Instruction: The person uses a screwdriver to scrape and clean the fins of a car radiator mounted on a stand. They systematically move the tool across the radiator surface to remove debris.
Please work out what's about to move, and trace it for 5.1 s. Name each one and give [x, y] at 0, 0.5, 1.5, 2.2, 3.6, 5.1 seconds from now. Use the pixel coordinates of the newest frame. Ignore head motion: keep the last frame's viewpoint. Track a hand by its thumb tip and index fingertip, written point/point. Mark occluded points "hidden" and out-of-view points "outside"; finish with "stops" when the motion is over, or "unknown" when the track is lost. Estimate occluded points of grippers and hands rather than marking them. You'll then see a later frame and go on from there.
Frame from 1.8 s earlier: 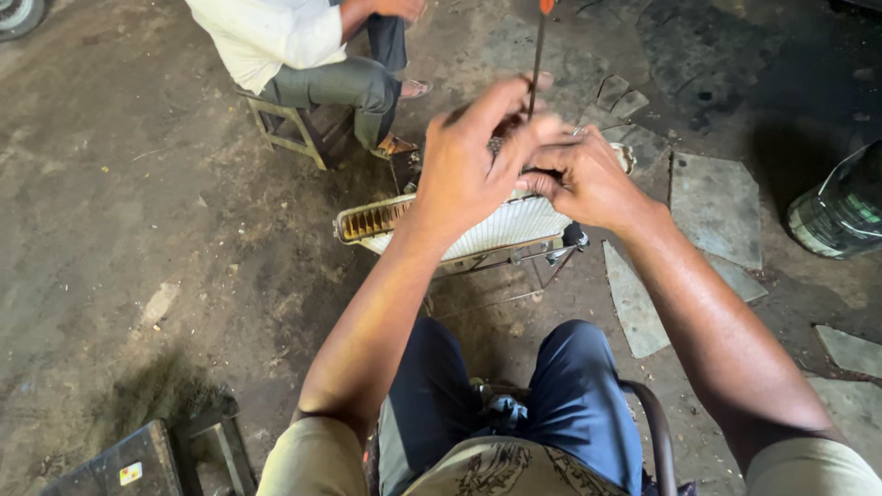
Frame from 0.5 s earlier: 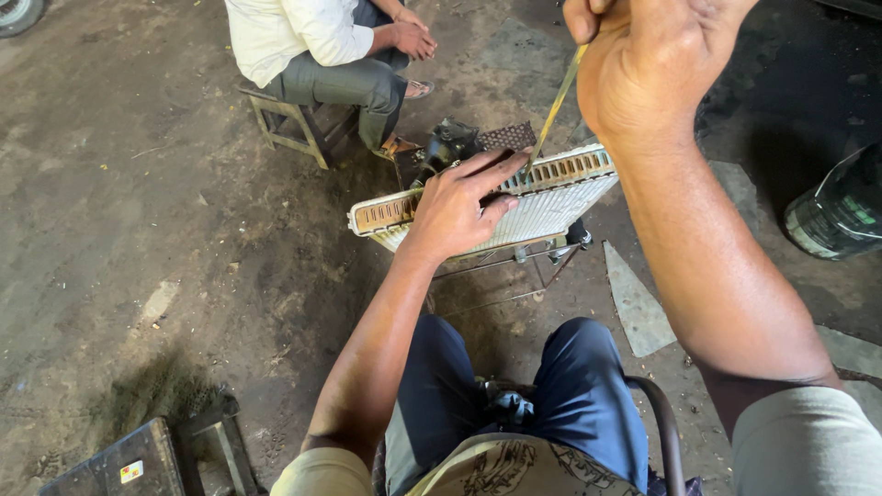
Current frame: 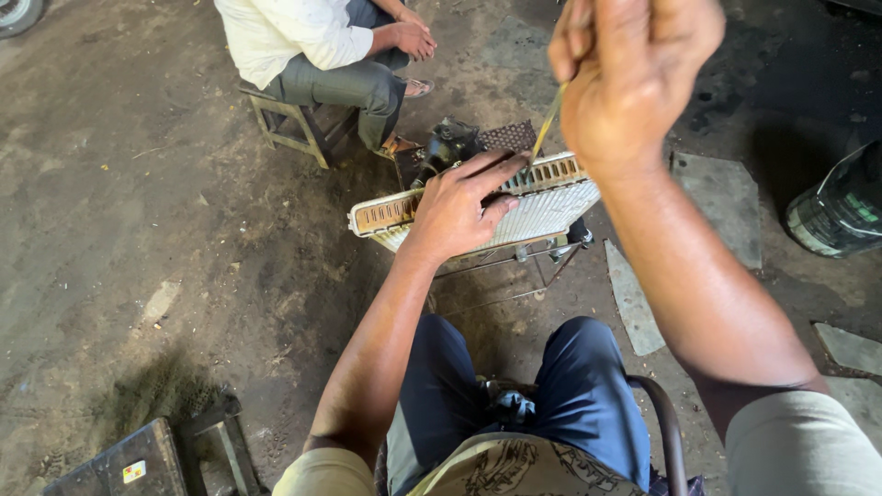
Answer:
long thin metal cleaning rod with orange collar: [555, 107] [544, 85] [535, 150] [546, 136] [538, 106] [539, 102]
right hand: outside/[596, 25] [531, 170]/[523, 157] [522, 182]/[524, 163] [539, 138]/[540, 117] [550, 26]/[556, 42] [549, 29]/[542, 33]

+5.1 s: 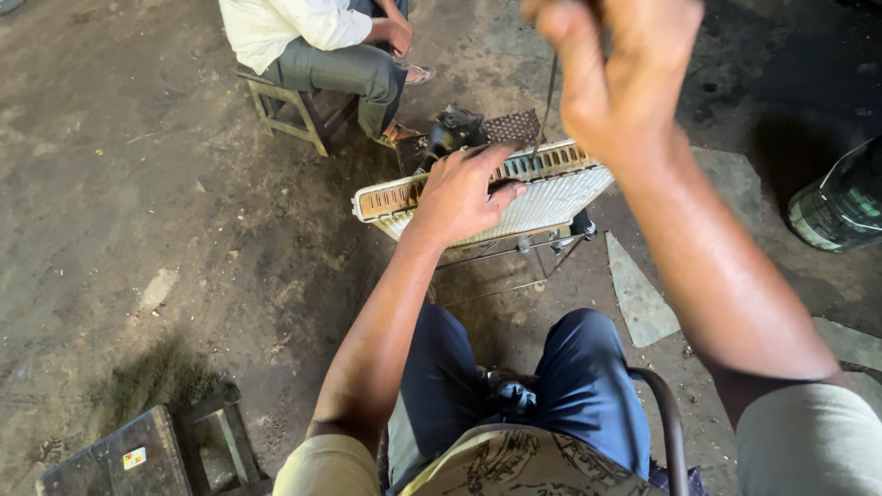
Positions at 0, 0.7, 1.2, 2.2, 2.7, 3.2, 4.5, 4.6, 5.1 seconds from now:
long thin metal cleaning rod with orange collar: [550, 91] [582, 94] [555, 79] [536, 132] [544, 108] [539, 95] [549, 113] [553, 100] [570, 39]
left hand: [520, 191]/[516, 149] [521, 192]/[513, 149] [522, 190]/[517, 145] [535, 162]/[525, 155] [555, 150]/[545, 134] [542, 112]/[537, 83] outside/[543, 21] unknown
right hand: [563, 14]/[555, 18] [606, 48]/[609, 10] outside [533, 205]/[532, 142] [541, 180]/[539, 162] [533, 173]/[532, 153] [535, 177]/[522, 146] [534, 175]/[523, 147] [535, 168]/[534, 148]

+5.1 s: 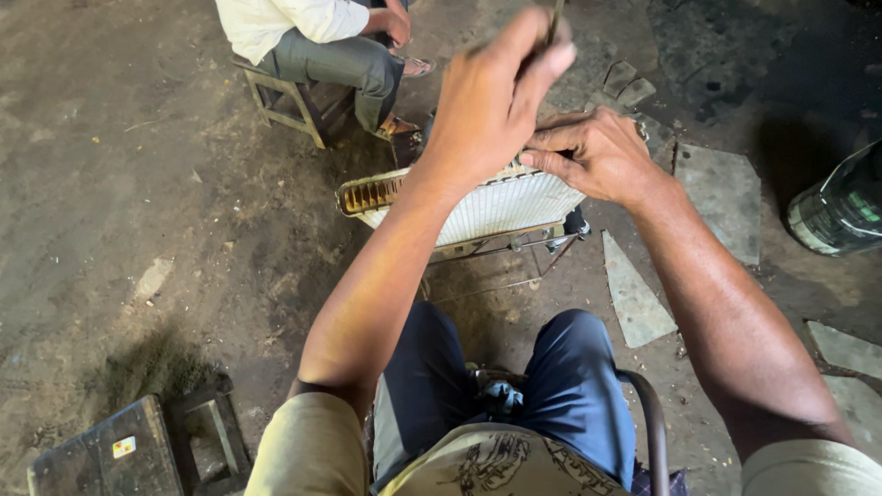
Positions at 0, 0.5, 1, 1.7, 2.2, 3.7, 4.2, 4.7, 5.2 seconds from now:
long thin metal cleaning rod with orange collar: [554, 34] [526, 50] [507, 77] [510, 70] [539, 60] [544, 70] [536, 93] [521, 136] [522, 126]
left hand: [560, 57]/[548, 47] [543, 59]/[532, 61] [522, 31]/[516, 31] [530, 36]/[514, 42] [533, 127]/[517, 125] [528, 136]/[517, 123] [532, 133]/[516, 120] [525, 165]/[513, 144] [529, 140]/[516, 138]
right hand: [524, 165]/[523, 145] [539, 164]/[526, 145] [547, 164]/[519, 144] stops

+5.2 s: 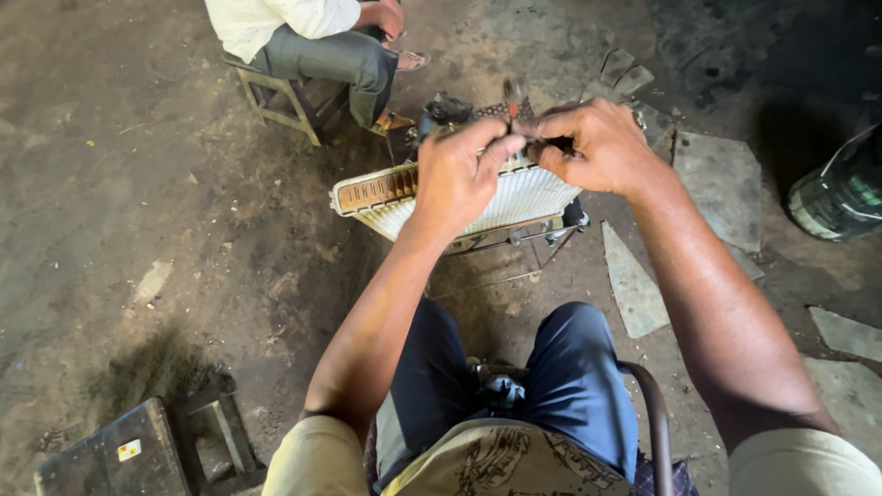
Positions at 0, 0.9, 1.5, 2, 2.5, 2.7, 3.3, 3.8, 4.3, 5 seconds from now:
long thin metal cleaning rod with orange collar: [514, 118] [511, 122] [529, 109] [507, 113] [522, 89] [502, 128] [532, 56] [509, 129] [539, 83] [525, 142]
left hand: [521, 133]/[508, 131] [516, 142]/[503, 140] [526, 130]/[511, 131] [515, 128]/[505, 121] [521, 116]/[512, 104] [509, 149]/[499, 140] [530, 91]/[516, 79] [516, 148]/[507, 135] [537, 106]/[519, 105] [508, 201]/[499, 145]

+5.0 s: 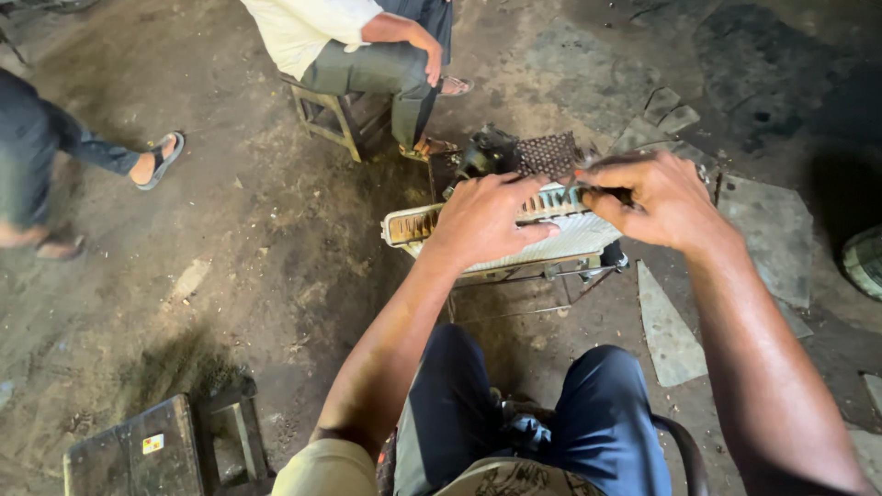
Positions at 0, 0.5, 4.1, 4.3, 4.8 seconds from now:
long thin metal cleaning rod with orange collar: [576, 176] [557, 164] hidden [582, 97] [582, 80]
left hand: [556, 234]/[550, 178] [543, 226]/[533, 178] [536, 215]/[553, 135] [537, 216]/[552, 136] [538, 216]/[544, 150]
right hand: [593, 204]/[579, 178] [562, 212]/[556, 170] unknown

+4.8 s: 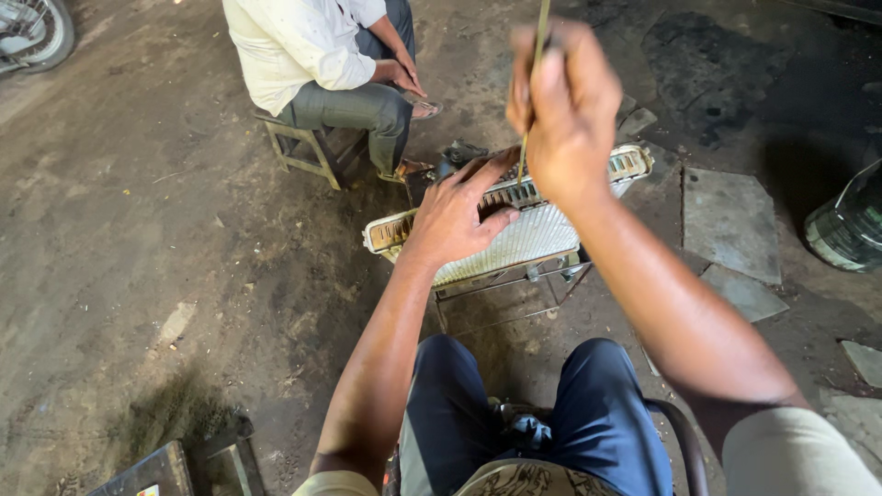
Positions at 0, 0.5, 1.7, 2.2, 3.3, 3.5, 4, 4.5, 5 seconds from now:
long thin metal cleaning rod with orange collar: [533, 83] [532, 123] [512, 166] [547, 119] [535, 128] [532, 148] [532, 155] [542, 119] [532, 165]
left hand: [514, 215]/[511, 153] [518, 212]/[510, 148] [522, 212]/[513, 188] [528, 216]/[518, 194] [530, 226]/[521, 191] stops
right hand: [548, 66]/[525, 64] [524, 198]/[525, 181] [517, 181]/[519, 165] [543, 98]/[542, 98] [530, 102]/[529, 106] [527, 154]/[528, 155] [523, 163]/[525, 166] [533, 110]/[534, 121] [525, 175]/[529, 176]

